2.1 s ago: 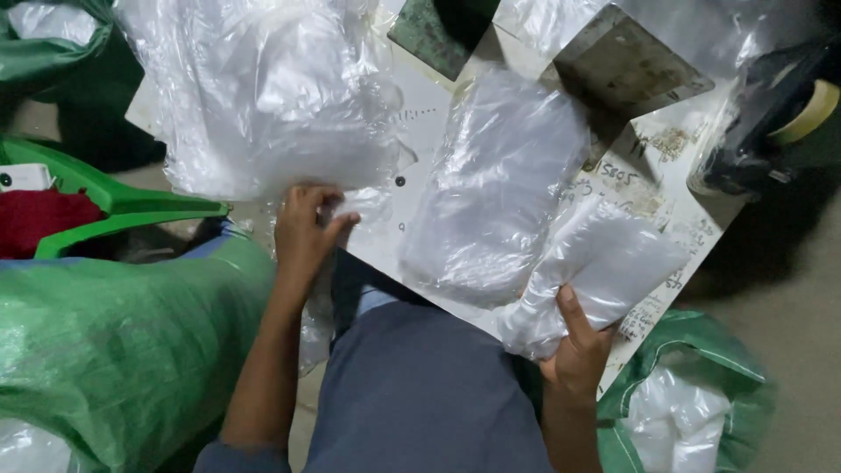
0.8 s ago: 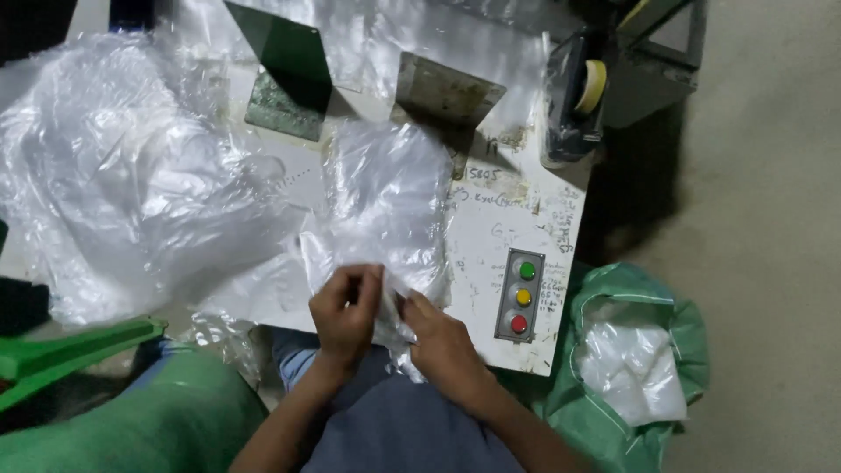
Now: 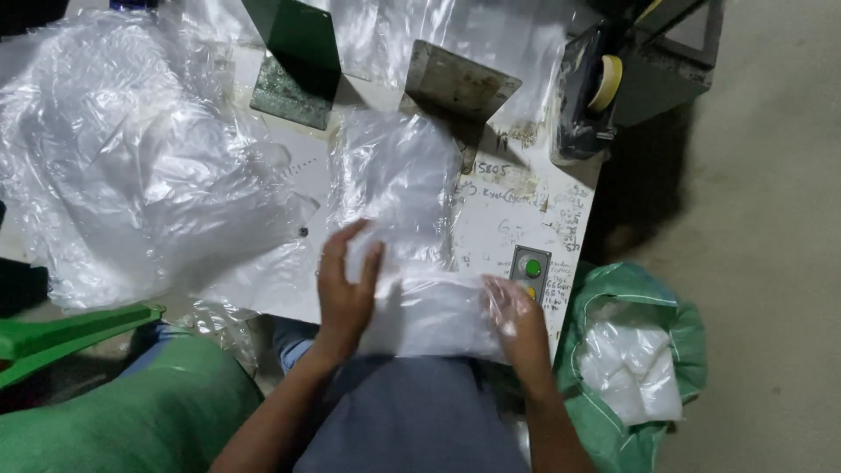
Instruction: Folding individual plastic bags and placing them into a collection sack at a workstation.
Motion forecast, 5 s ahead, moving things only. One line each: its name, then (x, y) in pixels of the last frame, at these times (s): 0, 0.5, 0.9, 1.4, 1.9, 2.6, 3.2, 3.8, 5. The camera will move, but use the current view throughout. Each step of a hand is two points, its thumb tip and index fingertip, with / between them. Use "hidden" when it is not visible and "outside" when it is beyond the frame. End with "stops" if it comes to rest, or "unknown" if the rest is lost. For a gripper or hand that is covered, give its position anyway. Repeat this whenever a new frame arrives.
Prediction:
folded bundle of clear plastic bags: (434, 315) (439, 302) (439, 302) (439, 302) (439, 302) (382, 261) (401, 239) (394, 325) (450, 301)
stack of clear plastic bags: (397, 194) (417, 217) (422, 329) (434, 342) (417, 259) (461, 234) (417, 234) (424, 310) (476, 274)
single clear plastic bag: (440, 315) (440, 302) (440, 302) (440, 302) (440, 302) (378, 261) (397, 238) (380, 332) (440, 307)
single clear plastic bag: hidden hidden hidden hidden hidden hidden hidden (250, 286) (267, 236)
left hand: (377, 245)/(366, 226) (412, 247)/(405, 244) (378, 352)/(382, 373) (398, 356)/(391, 324) (413, 272)/(396, 247) (390, 285)/(388, 281) (421, 253)/(415, 213) (377, 321)/(369, 291) (273, 251)/(268, 249)
right hand: (488, 311)/(488, 285) (536, 211)/(481, 197) (500, 318)/(491, 289) (475, 309)/(426, 299) (438, 313)/(466, 266) (467, 287)/(474, 266) (442, 238)/(465, 209) (422, 276)/(438, 253) (447, 309)/(461, 285)

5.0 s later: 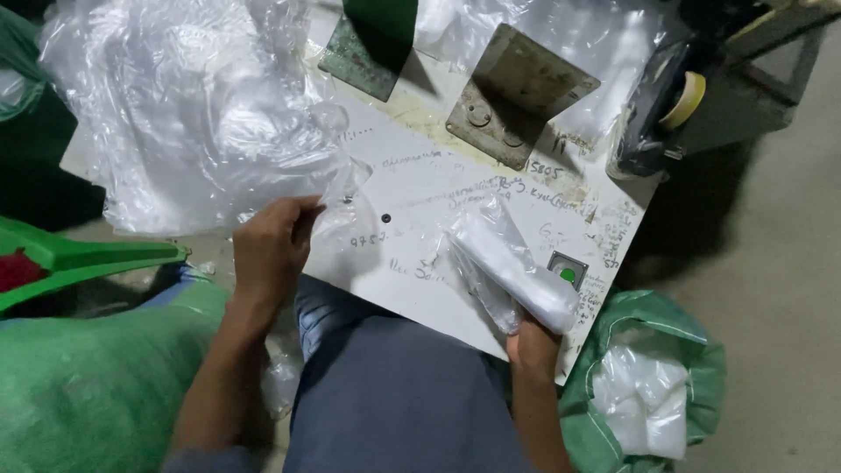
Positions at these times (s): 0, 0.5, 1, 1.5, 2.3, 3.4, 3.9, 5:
folded bundle of clear plastic bags: (493, 286) (486, 288) (441, 282) (489, 274) (490, 224) (467, 286) (468, 293) (496, 253)
stack of clear plastic bags: (513, 269) (510, 269) (446, 301) (495, 267) (490, 224) (467, 286) (468, 293) (495, 253)
single clear plastic bag: (322, 191) (335, 214) (354, 207) (396, 233) (492, 223) (468, 286) (470, 293) (498, 254)
left hand: (322, 208)/(317, 205) (353, 191)/(349, 198) (404, 226)/(392, 222) (445, 204)/(449, 209) (563, 331)/(558, 319) (472, 251)/(465, 240) (479, 261)/(483, 248) (498, 283)/(491, 285)
right hand: (476, 299)/(494, 278) (479, 306)/(494, 285) (456, 287)/(470, 266) (479, 301)/(492, 281) (513, 273)/(513, 260) (484, 266)/(523, 214) (484, 266)/(510, 227) (689, 119)/(671, 140)

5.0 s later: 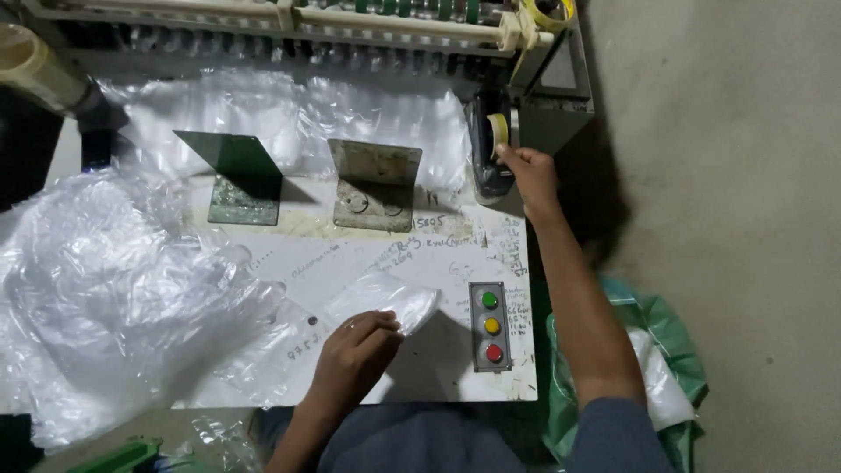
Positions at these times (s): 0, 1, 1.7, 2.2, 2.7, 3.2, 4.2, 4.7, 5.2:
folded bundle of clear plastic bags: (384, 313) (426, 342) (412, 337) (607, 368) (587, 360) stops
stack of clear plastic bags: (384, 313) (426, 342) (412, 337) (607, 368) (587, 360) stops
single clear plastic bag: (384, 313) (426, 342) (412, 334) (607, 368) (595, 368) (595, 368) hidden hidden hidden
left hand: (399, 336)/(394, 341) (416, 314)/(405, 315) (393, 324)/(391, 305) (377, 314)/(373, 311) (203, 209)/(219, 203) (234, 221)/(232, 210) (72, 263)/(22, 269) (349, 250)/(345, 249) (353, 250)/(352, 252)
right hand: (500, 146)/(498, 164) (437, 296)/(456, 344) (407, 330)/(412, 317) (578, 393)/(586, 367) (460, 293)/(470, 270) (445, 194)/(471, 189) (422, 232)/(448, 216) (423, 226)/(448, 210) (421, 231)/(442, 212)

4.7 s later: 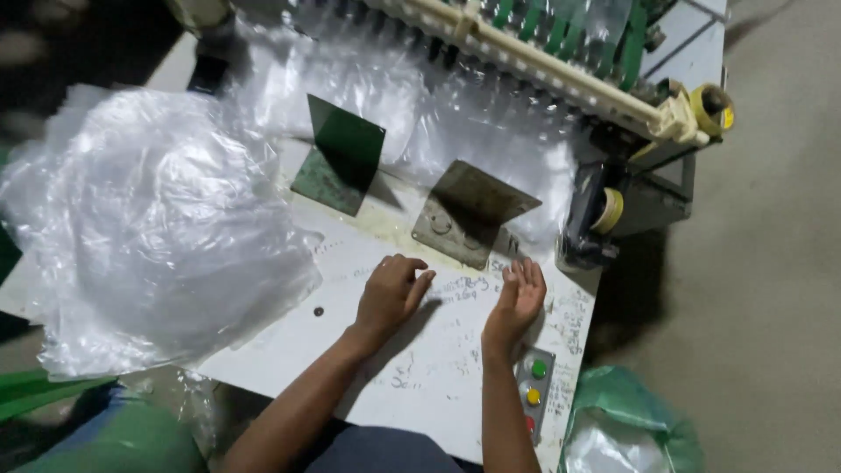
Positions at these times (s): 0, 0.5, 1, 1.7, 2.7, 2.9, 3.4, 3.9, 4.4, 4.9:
stack of clear plastic bags: (497, 147) (497, 147) (497, 147) (501, 152) (554, 301) (452, 410) (396, 468) (413, 458) (393, 387) (474, 393)
stack of clear plastic bags: (335, 81) (335, 81) (335, 81) (336, 82) (386, 314) (380, 308) stops
left hand: (434, 274)/(425, 269) (433, 273)/(427, 274) (427, 275)/(419, 259) (309, 57)/(299, 88) (392, 255)/(355, 221) (395, 370)/(354, 291) (371, 462)/(379, 456) (391, 429)/(363, 378) (389, 384)/(401, 382) outside/(383, 472)
right hand: (511, 275)/(538, 266) (506, 278)/(531, 266) (506, 280)/(532, 269) (541, 192)/(535, 193) (633, 334)/(681, 280) outside/(541, 456) (424, 472)/(412, 437) outside/(429, 431) (457, 449)/(450, 382) (463, 407)/(466, 379)

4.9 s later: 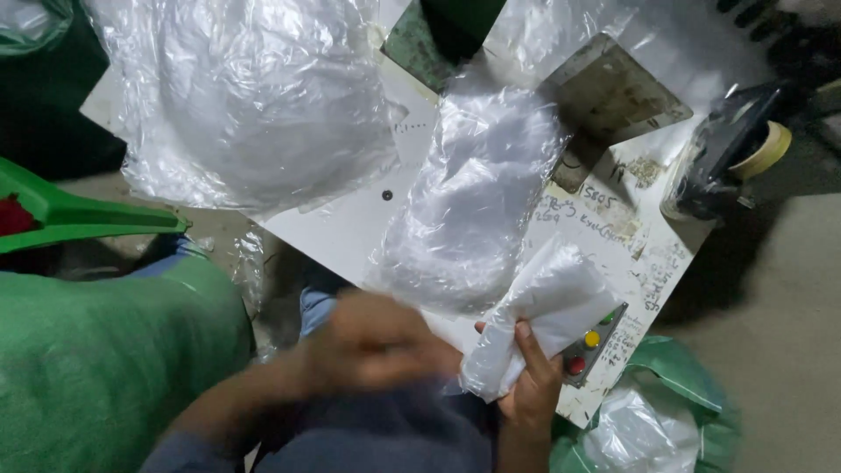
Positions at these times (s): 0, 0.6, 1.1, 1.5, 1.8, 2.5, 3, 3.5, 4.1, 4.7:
stack of clear plastic bags: (539, 315) (531, 321) (480, 313) (475, 339) (474, 273) (499, 276) (480, 289) (480, 289) (480, 289) hidden
stack of clear plastic bags: (470, 197) (470, 197) (470, 197) (470, 197) (470, 197) (470, 197) (470, 197) (468, 270) (438, 377) (492, 264)
single clear plastic bag: hidden (390, 195) (440, 273) (472, 266) (470, 266) (505, 278) (480, 289) (480, 289) (480, 289) hidden
left hand: (445, 370)/(446, 358) (396, 190)/(379, 196) (436, 255)/(437, 267) (469, 312)/(472, 306) (557, 423)/(544, 406) (479, 290)/(496, 253) (396, 171)/(397, 164) (425, 324)/(412, 297) (393, 404)/(414, 305) (453, 292)/(445, 237)
right hand: (522, 327)/(528, 302) (505, 335)/(534, 310) (465, 323)/(475, 300) (481, 328)/(472, 299) (517, 337)/(504, 321) (437, 287)/(452, 251) (568, 247)/(580, 237) (515, 349)/(515, 302) (453, 366)/(416, 359) (475, 302)/(483, 279)

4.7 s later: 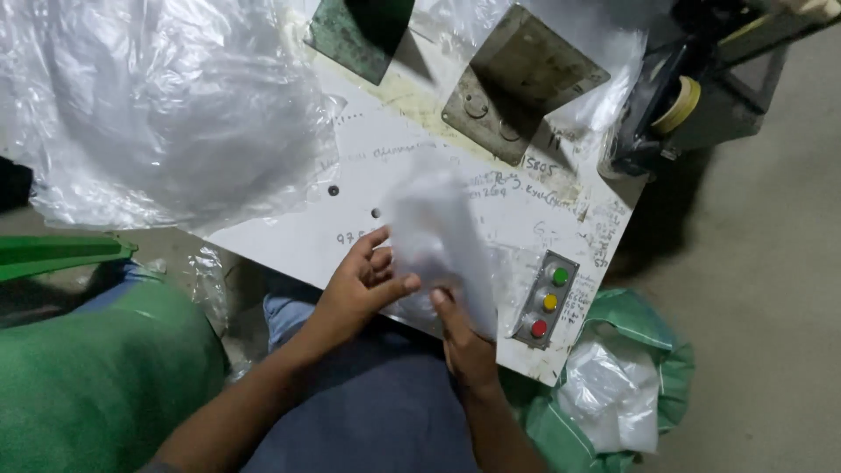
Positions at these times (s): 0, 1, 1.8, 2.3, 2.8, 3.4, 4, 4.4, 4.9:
stack of clear plastic bags: hidden (422, 284) (417, 282) (469, 276) (459, 293) (471, 299) (425, 273) (442, 263) (440, 273)
stack of clear plastic bags: (440, 250) (423, 243) (429, 252) (496, 262) (484, 276) (490, 280) (423, 267) (440, 264) (438, 273)
single clear plastic bag: hidden (422, 289) (418, 289) (464, 278) (452, 294) hidden hidden hidden hidden
single clear plastic bag: hidden hidden hidden hidden (270, 170) (367, 232) (408, 241) (441, 267) (443, 265)
left hand: (413, 282)/(399, 228) (423, 256)/(432, 228) (413, 267)/(365, 195) (371, 407)/(387, 406) (301, 204)/(278, 203) (405, 250)/(409, 252) (479, 301)/(474, 293) (476, 298)/(495, 277) (450, 255)/(464, 223)
right hand: (436, 288)/(441, 264) (442, 272)/(442, 245) (449, 271)/(470, 254) (456, 307)/(457, 300) (461, 301)/(467, 288) (468, 305)/(481, 289) (474, 302)/(464, 293) (509, 285)/(517, 260) (484, 259)/(499, 238)

